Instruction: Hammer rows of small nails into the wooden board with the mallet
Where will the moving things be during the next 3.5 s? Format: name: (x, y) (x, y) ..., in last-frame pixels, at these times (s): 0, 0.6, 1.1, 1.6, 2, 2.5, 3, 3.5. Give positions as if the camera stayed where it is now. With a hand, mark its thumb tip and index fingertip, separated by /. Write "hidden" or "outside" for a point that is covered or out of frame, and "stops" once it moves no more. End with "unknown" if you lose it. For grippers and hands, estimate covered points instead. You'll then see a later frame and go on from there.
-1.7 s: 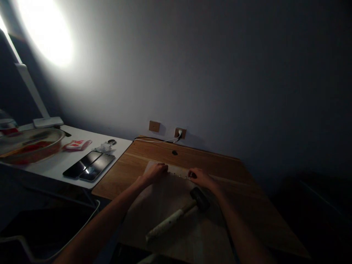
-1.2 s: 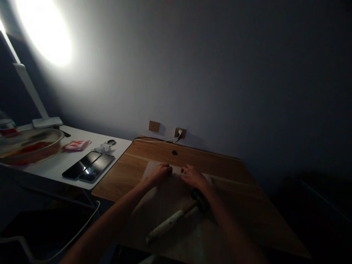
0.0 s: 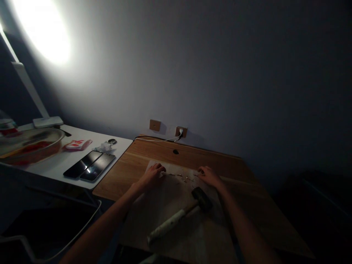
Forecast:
mallet with black head and pale handle: (183, 213) (183, 213) (183, 213) (184, 213) (194, 202) (195, 201) (182, 190) (157, 171)
light wooden board: (176, 205) (176, 205) (176, 205) (176, 205) (177, 204) (179, 203) (166, 195) (145, 177)
left hand: (164, 176)/(166, 173) (185, 177)/(187, 180) (179, 178)/(182, 179) (155, 183)/(158, 177) (150, 188)/(155, 183) (145, 236)/(152, 223) (140, 217)/(142, 203) (125, 189)/(126, 180)
right hand: (198, 175)/(197, 172) (197, 180)/(193, 180) (193, 178)/(192, 179) (200, 201)/(202, 183) (206, 186)/(207, 171) (219, 214)/(223, 204) (202, 208)/(207, 197) (179, 186)/(180, 179)

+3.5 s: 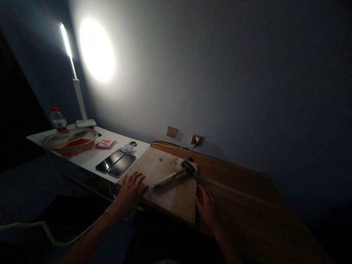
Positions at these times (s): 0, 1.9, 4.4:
left hand: (145, 187)/(146, 179) (124, 251)/(124, 259) unknown
right hand: (196, 193)/(196, 186) (225, 217)/(203, 200) unknown

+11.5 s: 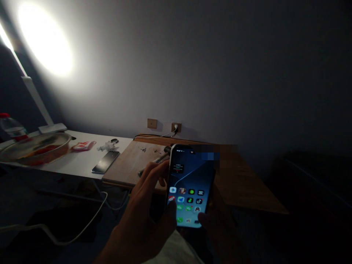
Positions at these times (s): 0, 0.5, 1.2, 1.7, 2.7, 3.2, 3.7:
black smartphone: (190, 186) (189, 187) (184, 192) (182, 193) (180, 193) (181, 192) (186, 188)
left hand: (170, 196)/(172, 164) (169, 192)/(172, 168) (165, 186)/(167, 175) (166, 176)/(163, 180) (165, 174)/(160, 182) (162, 174)/(162, 181) (173, 194)/(167, 154)
right hand: (199, 214)/(196, 178) (186, 209)/(194, 179) (184, 218)/(186, 180) (192, 213)/(185, 183) (184, 216)/(185, 185) (184, 217)/(185, 184) (183, 224)/(191, 180)

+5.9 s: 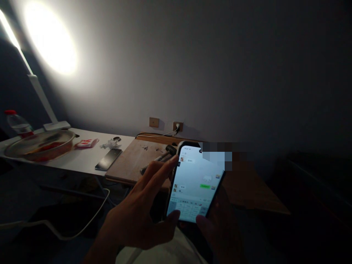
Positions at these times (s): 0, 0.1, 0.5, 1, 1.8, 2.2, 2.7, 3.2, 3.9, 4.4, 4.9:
left hand: (175, 208)/(174, 157) (174, 205)/(174, 157) (172, 205)/(174, 158) (170, 205)/(174, 160) (178, 205)/(172, 159) (177, 209)/(173, 158) (174, 219)/(170, 159) (174, 212)/(170, 157) stops
right hand: (192, 210)/(197, 177) (194, 210)/(198, 178) (203, 199)/(198, 175) (199, 198)/(197, 177) (193, 206)/(199, 174) (191, 207)/(199, 174) (190, 204)/(194, 179) (191, 210)/(194, 179) stops

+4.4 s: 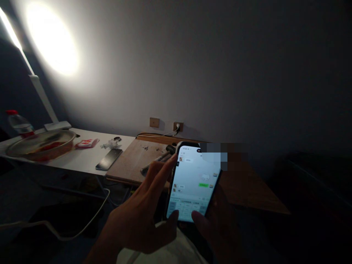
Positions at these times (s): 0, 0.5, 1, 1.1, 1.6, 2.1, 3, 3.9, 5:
right hand: (191, 207)/(194, 179) (192, 209)/(193, 182) (195, 206)/(191, 180) (200, 205)/(192, 179) (205, 199)/(194, 177) (189, 207)/(192, 179) (191, 214)/(192, 182) (190, 209)/(192, 180) (189, 209)/(191, 180)

